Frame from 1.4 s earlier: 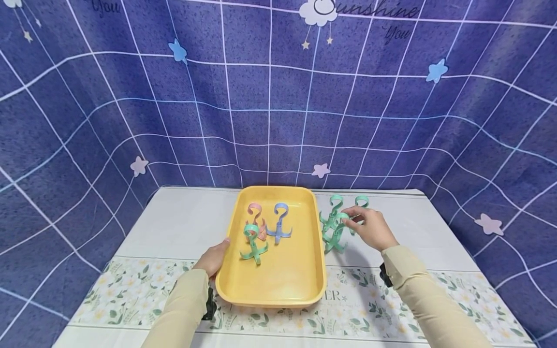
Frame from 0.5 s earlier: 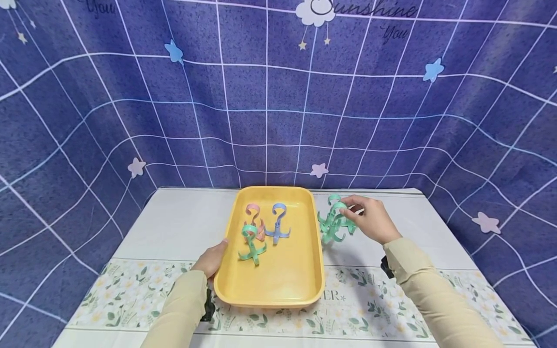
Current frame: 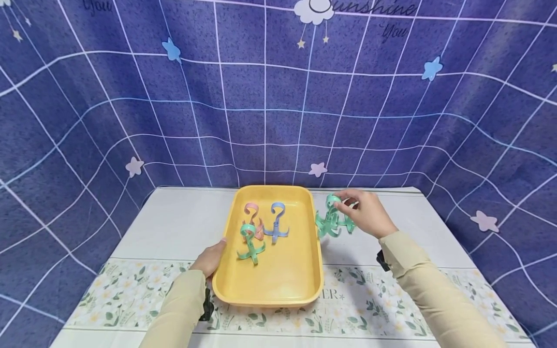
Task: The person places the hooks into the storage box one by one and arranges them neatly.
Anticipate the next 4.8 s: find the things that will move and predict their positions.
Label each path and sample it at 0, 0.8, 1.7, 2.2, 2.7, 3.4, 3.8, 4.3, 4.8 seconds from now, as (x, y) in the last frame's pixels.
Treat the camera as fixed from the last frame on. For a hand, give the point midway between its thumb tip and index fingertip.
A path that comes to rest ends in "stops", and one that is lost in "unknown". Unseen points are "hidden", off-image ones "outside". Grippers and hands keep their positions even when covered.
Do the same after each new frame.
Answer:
green plastic four-claw hook: (328, 219) (317, 220) (300, 229) (293, 235) (286, 239) (280, 243) (278, 245) stops
right hand: (328, 201) (315, 201) (298, 211) (289, 217) (283, 221) (276, 227) (273, 229) stops

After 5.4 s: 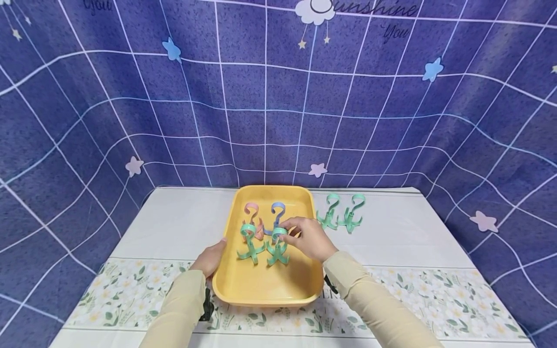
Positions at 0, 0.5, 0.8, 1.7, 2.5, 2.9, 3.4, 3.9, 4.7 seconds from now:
right hand: (273, 233) (274, 233) (279, 231) (297, 221) (316, 214) (324, 209) (335, 203) (340, 199) (351, 197)

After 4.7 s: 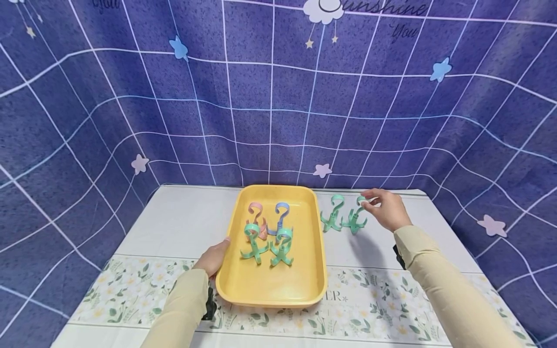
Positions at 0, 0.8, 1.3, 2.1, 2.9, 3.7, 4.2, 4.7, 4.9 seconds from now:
green plastic four-claw hook: (357, 216) (357, 216) (357, 214) (358, 223) (360, 220) (367, 237) (364, 255) (352, 265) (342, 266)
right hand: (357, 200) (361, 198) (359, 199) (360, 204) (360, 198) (355, 197) (344, 200) (332, 211) (325, 218)

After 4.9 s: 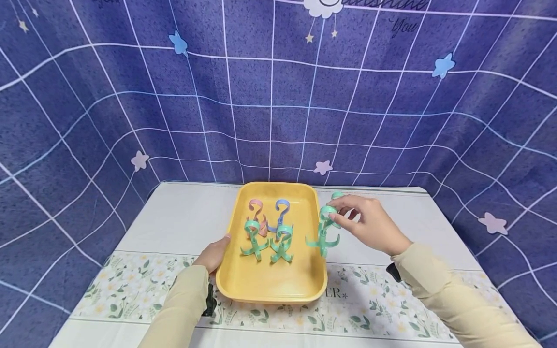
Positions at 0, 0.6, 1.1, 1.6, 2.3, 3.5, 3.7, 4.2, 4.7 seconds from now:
green plastic four-claw hook: (324, 233) (299, 248) (281, 255) (266, 260) (253, 265) (250, 268) stops
right hand: (323, 212) (295, 226) (275, 233) (258, 241) (246, 247) (240, 253) (240, 254) (240, 252) (250, 238)

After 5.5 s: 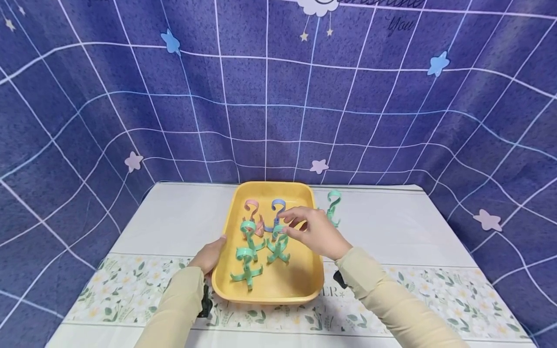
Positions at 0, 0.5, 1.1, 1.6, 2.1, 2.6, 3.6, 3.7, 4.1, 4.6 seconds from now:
right hand: (274, 224) (289, 215) (308, 204) (323, 198) (332, 193) (334, 193) (331, 193) (331, 193) (330, 195) (328, 197)

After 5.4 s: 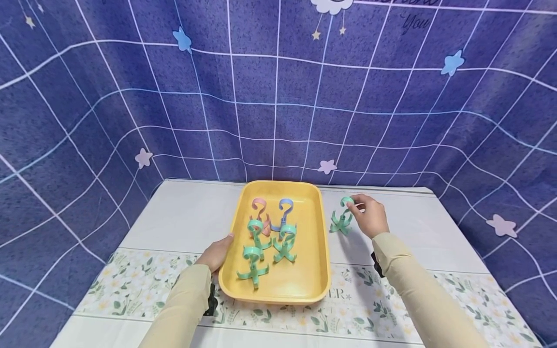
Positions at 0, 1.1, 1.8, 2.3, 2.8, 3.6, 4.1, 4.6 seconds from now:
green plastic four-claw hook: (343, 217) (348, 213) (343, 212) (328, 228) (313, 248) (294, 265) (287, 268) (285, 269)
right hand: (343, 201) (350, 195) (345, 195) (329, 210) (312, 231) (291, 250) (283, 253) (281, 257)

